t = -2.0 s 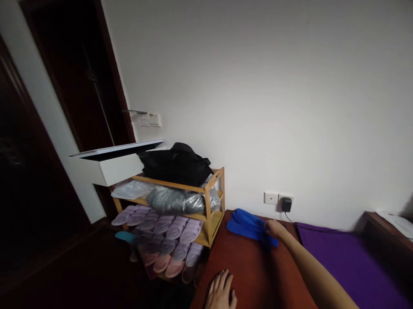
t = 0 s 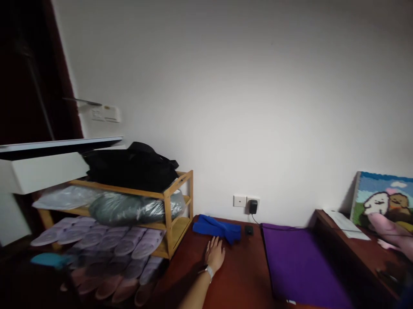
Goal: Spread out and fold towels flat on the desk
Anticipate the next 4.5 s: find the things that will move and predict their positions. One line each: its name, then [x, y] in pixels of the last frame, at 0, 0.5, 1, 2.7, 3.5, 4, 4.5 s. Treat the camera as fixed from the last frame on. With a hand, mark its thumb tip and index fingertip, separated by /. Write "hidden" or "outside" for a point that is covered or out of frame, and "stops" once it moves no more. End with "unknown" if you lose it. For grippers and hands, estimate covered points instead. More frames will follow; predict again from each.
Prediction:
blue towel: [252, 259] outside outside outside outside outside outside
left hand: [225, 248]/[227, 240] [321, 305]/[295, 252] unknown

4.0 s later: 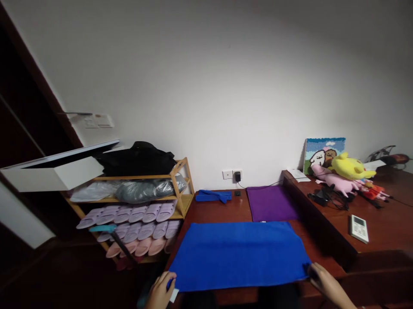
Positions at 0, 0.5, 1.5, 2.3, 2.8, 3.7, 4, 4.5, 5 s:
left hand: [175, 277]/[177, 279] [183, 244]/[188, 243] [199, 234]/[198, 224] [197, 236]/[195, 226] [196, 235]/[195, 226] [195, 236]/[193, 226] [196, 237]/[193, 226] [199, 233]/[199, 224] [202, 232]/[200, 223]
right hand: [310, 277]/[310, 277] [270, 245]/[268, 241] [246, 230]/[248, 221] [280, 229]/[282, 222] [283, 232]/[286, 225] [250, 231]/[253, 223] [283, 231]/[287, 224] [262, 228]/[263, 219] [252, 232]/[254, 224]

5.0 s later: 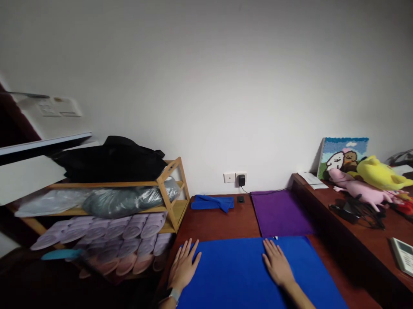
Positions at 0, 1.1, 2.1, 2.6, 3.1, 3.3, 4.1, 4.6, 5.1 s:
left hand: [200, 254]/[197, 241] [193, 300]/[196, 277] [188, 296]/[190, 276] outside/[176, 296] [177, 290]/[178, 276] [190, 263]/[191, 251] [194, 254]/[195, 241] stops
right hand: [263, 255]/[264, 242] [219, 288]/[219, 265] [311, 283]/[305, 263] [262, 290]/[260, 268] unknown

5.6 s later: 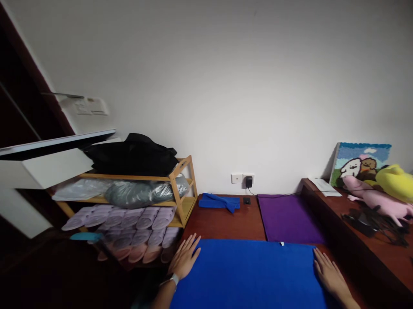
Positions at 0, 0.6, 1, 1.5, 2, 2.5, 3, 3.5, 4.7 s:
left hand: [199, 250]/[200, 237] [199, 250]/[201, 237] [200, 249]/[201, 237] [204, 255]/[206, 241] [219, 274]/[221, 255] [214, 275]/[216, 260] outside/[204, 288] outside/[205, 285] [197, 253]/[196, 240]
right hand: [315, 263]/[313, 251] [232, 256]/[234, 242] [310, 262]/[311, 251] [277, 262]/[276, 246] [265, 275]/[264, 258] [320, 290]/[314, 266] outside/[237, 290] outside/[332, 295] [260, 255]/[261, 243]

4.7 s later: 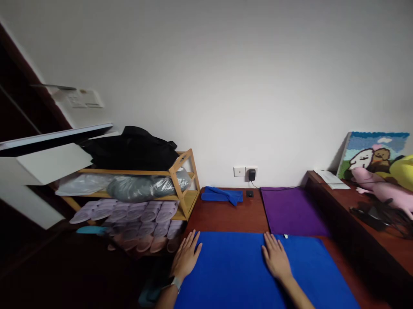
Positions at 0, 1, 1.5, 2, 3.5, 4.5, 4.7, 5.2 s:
blue towel: [256, 270] [253, 264] [251, 261] [253, 276] [205, 285] outside outside [292, 305]
left hand: [200, 245]/[199, 232] [266, 288]/[267, 274] unknown
right hand: [263, 247]/[264, 235] [321, 235]/[318, 235] [320, 235]/[319, 239] [321, 235]/[317, 237] [193, 234]/[192, 235] [336, 258]/[306, 236] [355, 258]/[320, 237] [356, 235]/[333, 220]

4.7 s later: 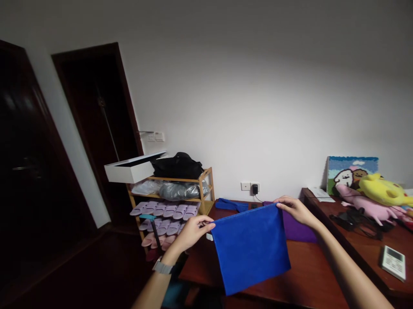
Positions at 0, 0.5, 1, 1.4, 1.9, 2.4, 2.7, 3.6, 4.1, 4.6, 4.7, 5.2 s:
blue towel: [252, 247] [255, 229] [242, 224] [254, 212] [256, 214] [255, 225] [254, 219] [241, 251] [242, 254] [240, 253] [236, 251] [235, 247]
left hand: [215, 223]/[215, 225] [232, 225]/[229, 229] [219, 204]/[218, 206] [226, 187]/[224, 186] [228, 187]/[226, 187] [228, 192]/[226, 191] [226, 201]/[225, 201] [203, 263]/[206, 265] [233, 244]/[236, 236] [228, 246]/[227, 236] [227, 246]/[226, 236] [242, 239]/[245, 232]
right hand: [278, 204]/[273, 204] [288, 202]/[285, 200] [271, 195]/[270, 195] [285, 196]/[284, 193] [292, 195]/[291, 192] [293, 201]/[293, 198] [297, 205]/[298, 203] [225, 229]/[223, 226] [258, 251]/[263, 243] [257, 240]/[261, 233] [255, 237]/[259, 230] [257, 236]/[261, 230]

